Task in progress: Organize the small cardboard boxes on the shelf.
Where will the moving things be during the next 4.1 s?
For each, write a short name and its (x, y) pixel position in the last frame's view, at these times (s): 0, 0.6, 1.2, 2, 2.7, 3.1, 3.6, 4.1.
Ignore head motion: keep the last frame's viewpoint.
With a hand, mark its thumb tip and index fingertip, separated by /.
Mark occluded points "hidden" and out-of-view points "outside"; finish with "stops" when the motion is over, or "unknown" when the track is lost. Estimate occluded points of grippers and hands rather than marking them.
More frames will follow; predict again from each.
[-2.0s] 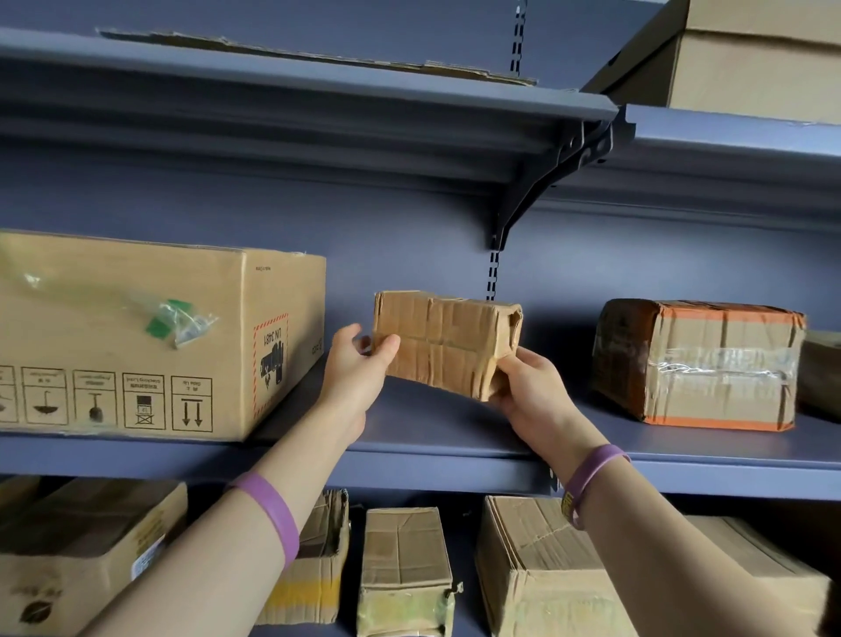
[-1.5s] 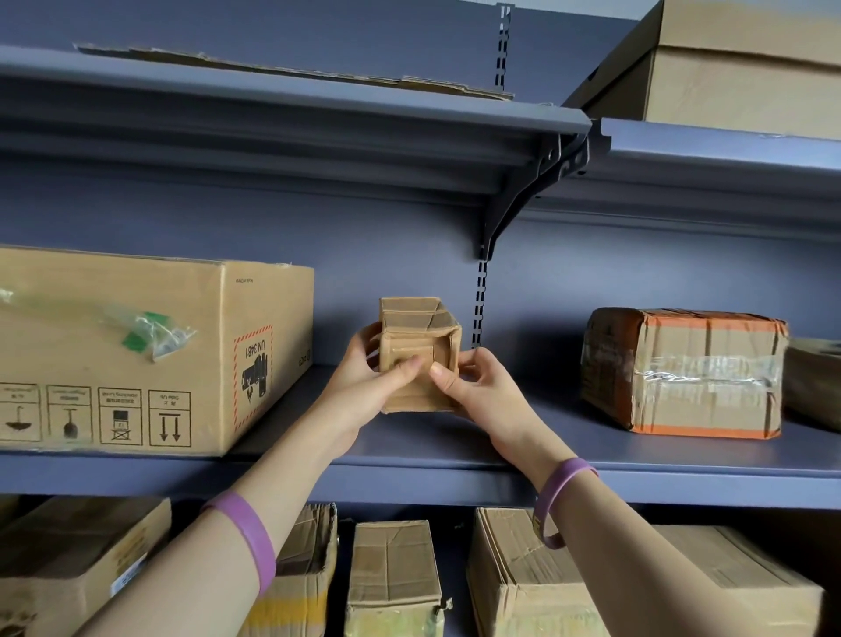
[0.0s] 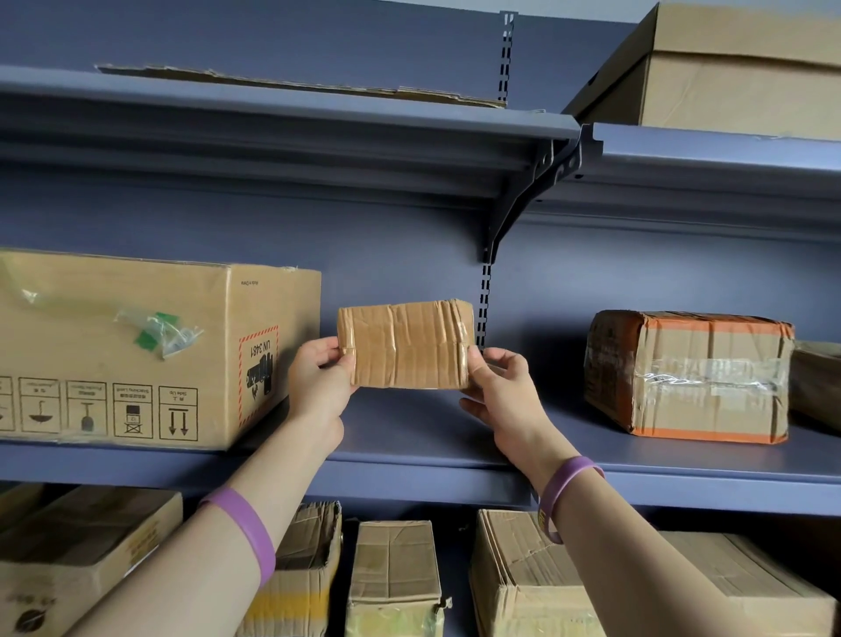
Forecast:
small creased cardboard box: (406, 345) (401, 365) (409, 350) (439, 347) (425, 345) (423, 354) (429, 349) (424, 355)
left hand: (350, 353)/(351, 339) (368, 332)/(400, 347) (380, 312)/(410, 323) (377, 331)/(368, 329) (382, 345)/(384, 332) (374, 320)/(367, 323) (381, 369)/(361, 333) (368, 325)/(357, 341)
right hand: (469, 348)/(479, 353) (402, 400)/(428, 373) (417, 377)/(444, 363) (447, 374)/(489, 349) (464, 335)/(470, 340) (448, 370)/(470, 348) (456, 354)/(479, 340) (447, 353)/(473, 343)

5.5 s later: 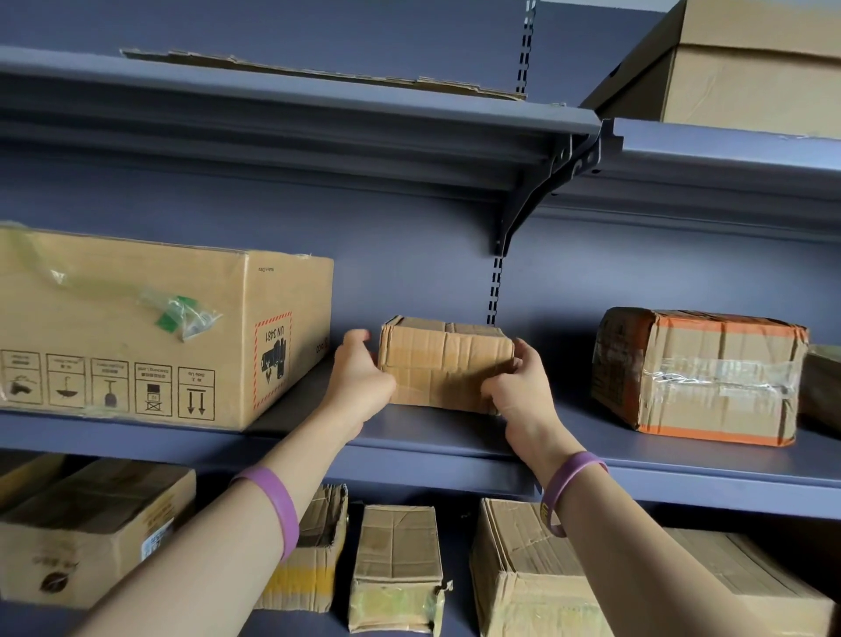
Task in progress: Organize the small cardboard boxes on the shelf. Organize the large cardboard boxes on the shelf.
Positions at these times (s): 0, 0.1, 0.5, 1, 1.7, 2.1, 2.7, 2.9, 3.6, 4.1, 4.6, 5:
large PICO box with green tape scrap: (162, 328) (162, 328) (162, 328) (133, 333) (123, 336) outside hidden hidden hidden hidden hidden hidden
left hand: (382, 383)/(376, 338) (380, 369)/(369, 319) (323, 353)/(328, 298) (25, 309)/outside (14, 355)/(11, 331) outside unknown
right hand: (484, 389)/(507, 341) (495, 381)/(524, 332) (411, 349)/(426, 294) (200, 319)/(271, 292) (110, 360)/(186, 319) outside/(79, 338) unknown

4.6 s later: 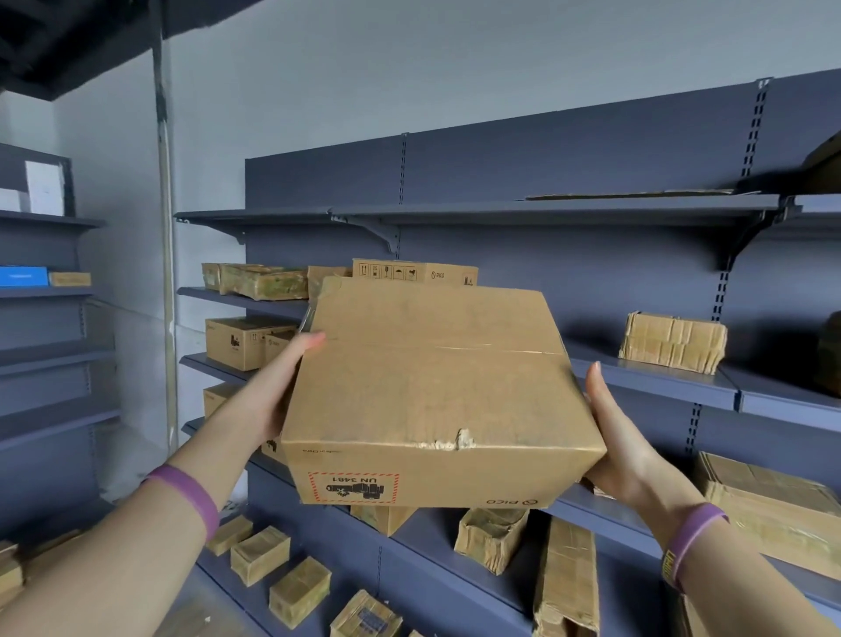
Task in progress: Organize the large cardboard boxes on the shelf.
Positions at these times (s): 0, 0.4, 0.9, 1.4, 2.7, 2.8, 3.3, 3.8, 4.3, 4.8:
large PICO box with green tape scrap: (440, 393) (461, 391) (449, 398) (405, 371) (374, 385) (381, 384) (369, 380) (387, 372) (389, 344) (375, 342)
left hand: (336, 338)/(340, 362) (365, 363)/(367, 371) (342, 298)/(370, 328) (331, 321)/(347, 324) (315, 352)/(331, 347) (312, 357)/(329, 347) (293, 362)/(317, 350) (302, 327)/(328, 339) (291, 346)/(316, 336) (278, 340)/(290, 328)
right hand: (590, 367)/(527, 395) (564, 379)/(562, 392) (524, 414)/(547, 374) (460, 407)/(500, 372) (452, 388)/(475, 386) (477, 385)/(485, 377) (427, 402)/(467, 385) (452, 445)/(467, 401) (443, 435)/(446, 408) (440, 403)/(457, 395)

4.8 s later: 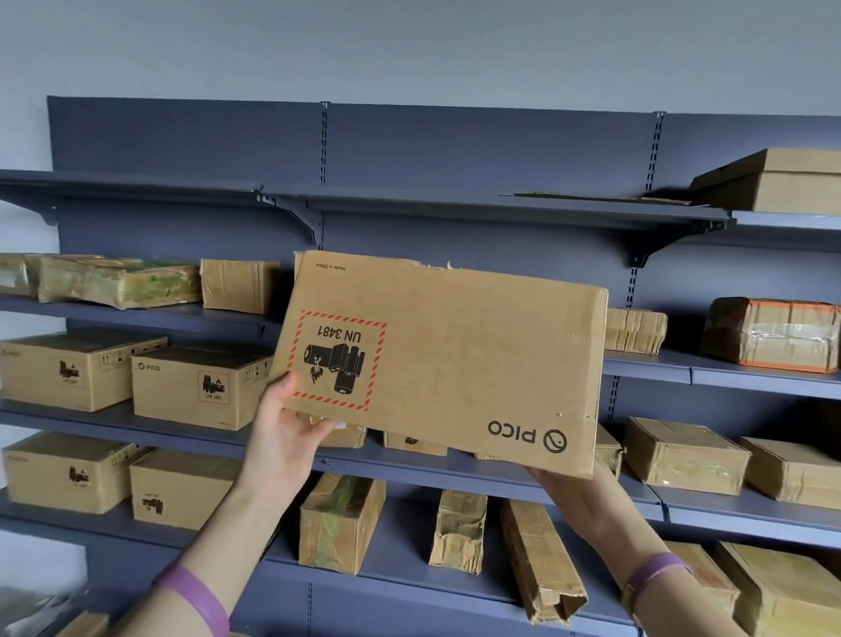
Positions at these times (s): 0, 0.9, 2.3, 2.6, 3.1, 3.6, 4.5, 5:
large PICO box with green tape scrap: (442, 364) (432, 353) (427, 361) (466, 348) (443, 370) (410, 350) (425, 369) (410, 373)
left hand: (297, 376)/(315, 356) (315, 379)/(309, 374) (361, 380)/(349, 383) (300, 379)/(353, 379) (349, 388)/(388, 389) (396, 363)/(384, 363) (329, 383)/(369, 365) (388, 393)/(373, 388)
right hand: (541, 428)/(528, 413) (543, 400)/(518, 391) (488, 416)/(494, 393) (538, 407)/(516, 391) (564, 413)/(535, 401) (481, 420)/(505, 395) (518, 409)/(491, 397) (490, 403)/(461, 398)

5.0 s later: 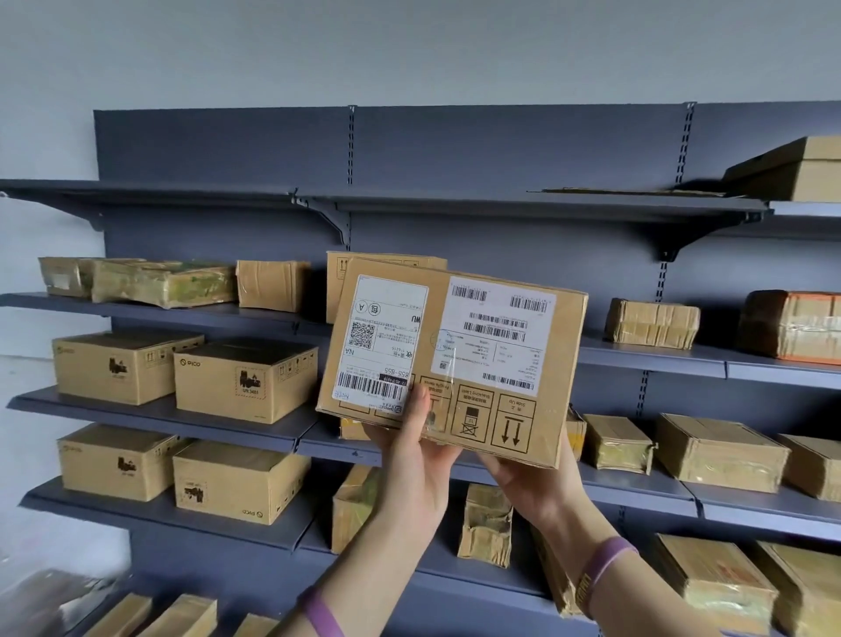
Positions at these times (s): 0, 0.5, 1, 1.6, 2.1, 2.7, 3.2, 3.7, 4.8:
large PICO box with green tape scrap: (452, 363) (476, 374) (565, 341) (569, 307) (550, 299) (521, 304) (530, 305) stops
large PICO box with red 18 marking: (352, 273) (352, 273) (352, 273) (352, 273) (352, 273) (352, 273) (352, 273) (352, 273) (275, 257)
left hand: (433, 381)/(412, 379) (357, 375)/(393, 363) (420, 355)/(469, 344) (519, 327)/(520, 332) (528, 320)/(512, 296) (481, 324)/(470, 307) (477, 322)/(472, 313) (391, 299)/(384, 287) (302, 312)/(292, 303)
right hand: (527, 393)/(499, 387) (597, 404)/(559, 394) (632, 376)/(651, 390) (608, 331)/(657, 337) (541, 316)/(581, 328) (478, 362)/(485, 331) (499, 362)/(492, 329) (436, 324)/(442, 300) (380, 326)/(405, 307)

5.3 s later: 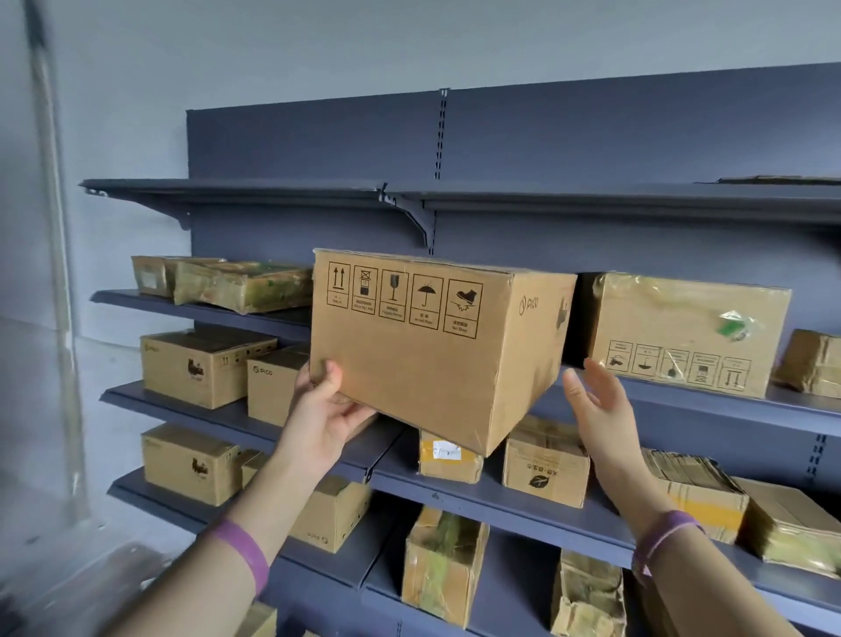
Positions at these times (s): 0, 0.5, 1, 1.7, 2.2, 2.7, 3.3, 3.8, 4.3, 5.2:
large PICO box with red 18 marking: (440, 345) (451, 369) (426, 371) (406, 387) (411, 408) (397, 389) (390, 416) (382, 413) (403, 405) (403, 345)
left hand: (339, 362)/(341, 355) (297, 371)/(297, 374) (281, 297)/(316, 330) (275, 364)/(292, 384) (276, 392)/(289, 393) (246, 339)/(277, 342) (248, 448)/(267, 393) (247, 385)/(267, 383) (269, 466)/(276, 388) (250, 408)/(275, 382)
right hand: (567, 368)/(585, 353) (561, 398)/(574, 383) (521, 421)/(554, 402) (564, 355)/(523, 369) (510, 417)/(525, 395) (503, 440)/(513, 413) (487, 440)/(509, 410) (502, 477)/(509, 433) (499, 420)/(512, 395) (469, 444)/(491, 401)

